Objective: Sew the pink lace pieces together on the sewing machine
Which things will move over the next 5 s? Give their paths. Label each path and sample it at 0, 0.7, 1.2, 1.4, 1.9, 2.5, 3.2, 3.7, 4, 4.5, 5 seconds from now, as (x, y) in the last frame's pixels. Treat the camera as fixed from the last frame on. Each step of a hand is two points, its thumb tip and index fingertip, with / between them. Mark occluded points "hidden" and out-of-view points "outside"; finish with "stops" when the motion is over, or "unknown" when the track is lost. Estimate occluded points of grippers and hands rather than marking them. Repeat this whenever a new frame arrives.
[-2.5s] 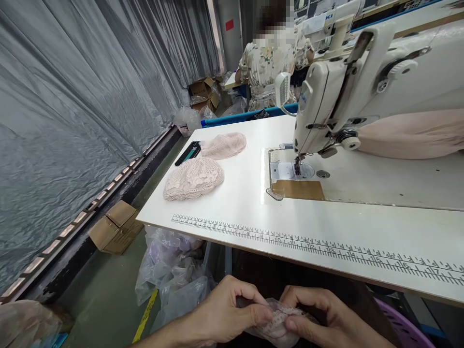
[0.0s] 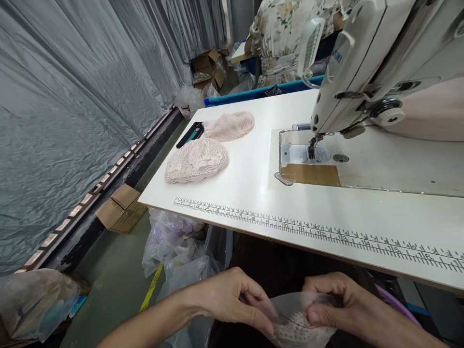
left hand: (284, 329)/(283, 322) (273, 340)/(280, 330) (293, 342)/(291, 326) (291, 340)/(291, 329) outside/(290, 329) (297, 333)/(290, 324) (284, 334)/(275, 326) outside/(287, 328) outside/(289, 331) (293, 338)/(293, 325) (293, 337)/(296, 318)
right hand: (299, 319)/(310, 326) (305, 313)/(317, 329) (298, 324)/(311, 331) (304, 334)/(312, 335) (300, 333)/(317, 340) (306, 327)/(317, 340) (311, 326)/(317, 323) (306, 320)/(315, 308) (303, 314)/(317, 319) (305, 317)/(328, 331) (301, 315)/(317, 315)

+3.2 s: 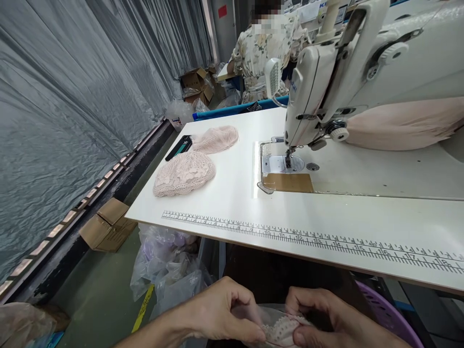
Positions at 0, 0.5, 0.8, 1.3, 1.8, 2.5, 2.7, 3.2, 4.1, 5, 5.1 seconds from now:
left hand: (270, 345)/(263, 338) outside/(275, 339) outside/(277, 342) outside/(280, 335) (278, 347)/(282, 327) (279, 343)/(283, 324) (275, 340)/(279, 325) outside/(279, 329) outside/(283, 333) (287, 346)/(282, 335) (287, 344)/(281, 336)
right hand: (296, 334)/(301, 330) (290, 328)/(298, 315) (288, 322)/(301, 326) (289, 324)/(311, 337) (286, 324)/(301, 322) (278, 314)/(287, 319) (283, 314)/(296, 331) (277, 308)/(293, 323) (278, 320)/(284, 316) unknown

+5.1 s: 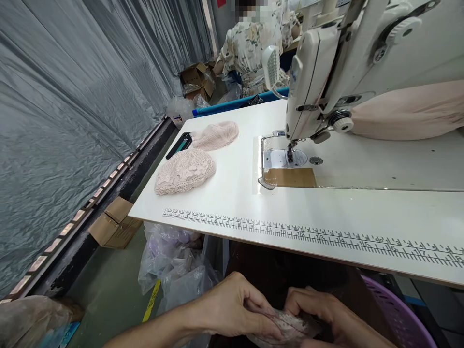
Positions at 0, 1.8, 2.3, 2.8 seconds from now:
left hand: (287, 340)/(282, 331) (275, 341)/(283, 334) (283, 332)/(282, 323) (295, 338)/(290, 326)

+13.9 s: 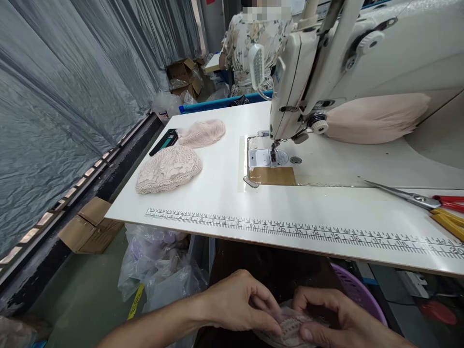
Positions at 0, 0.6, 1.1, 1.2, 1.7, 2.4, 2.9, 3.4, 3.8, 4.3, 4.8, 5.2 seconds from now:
pink lace and mesh piece: (289, 326) (293, 323) (294, 326) (294, 325) (296, 325) (294, 323) (293, 321) (297, 334) (296, 334) (297, 336) (298, 331) (290, 329)
left hand: (286, 338)/(284, 327) (279, 334)/(282, 328) (282, 345)/(283, 328) outside/(284, 329) (288, 341)/(287, 324) (279, 330)/(291, 324) (294, 335)/(291, 323) outside/(288, 338) outside/(279, 335) outside/(285, 343) (284, 344)/(285, 333) (282, 340)/(280, 326)
right hand: (292, 323)/(301, 329) (298, 306)/(311, 316) (296, 312)/(312, 326) (297, 307)/(314, 324) (300, 307)/(315, 326) (299, 297)/(313, 319) (298, 304)/(308, 324) outside/(313, 338) (313, 347)/(315, 338) outside/(311, 338) outside/(311, 341) (296, 337)/(303, 339)

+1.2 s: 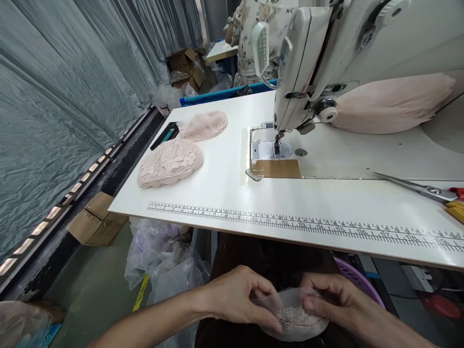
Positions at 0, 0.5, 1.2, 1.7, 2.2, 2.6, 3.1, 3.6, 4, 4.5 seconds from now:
pink lace and mesh piece: (294, 315) (296, 315) (294, 313) (293, 311) (297, 324) (296, 324) (297, 326) (298, 321) (290, 319) (287, 319)
left hand: (286, 339)/(285, 319) (288, 330)/(287, 314) (279, 319)/(291, 314) (294, 325)/(292, 313) outside/(288, 327) (283, 339)/(279, 324) (285, 343)/(285, 331) (283, 333)/(285, 322) (282, 329)/(280, 316) (266, 319)/(270, 313)
right hand: (298, 298)/(315, 314) (300, 298)/(316, 316) (300, 289)/(314, 310) (299, 296)/(309, 315) (310, 345)/(313, 328) (314, 338)/(316, 328) outside/(312, 328) (300, 341)/(311, 331) (296, 326)/(303, 328) (300, 317)/(308, 327)

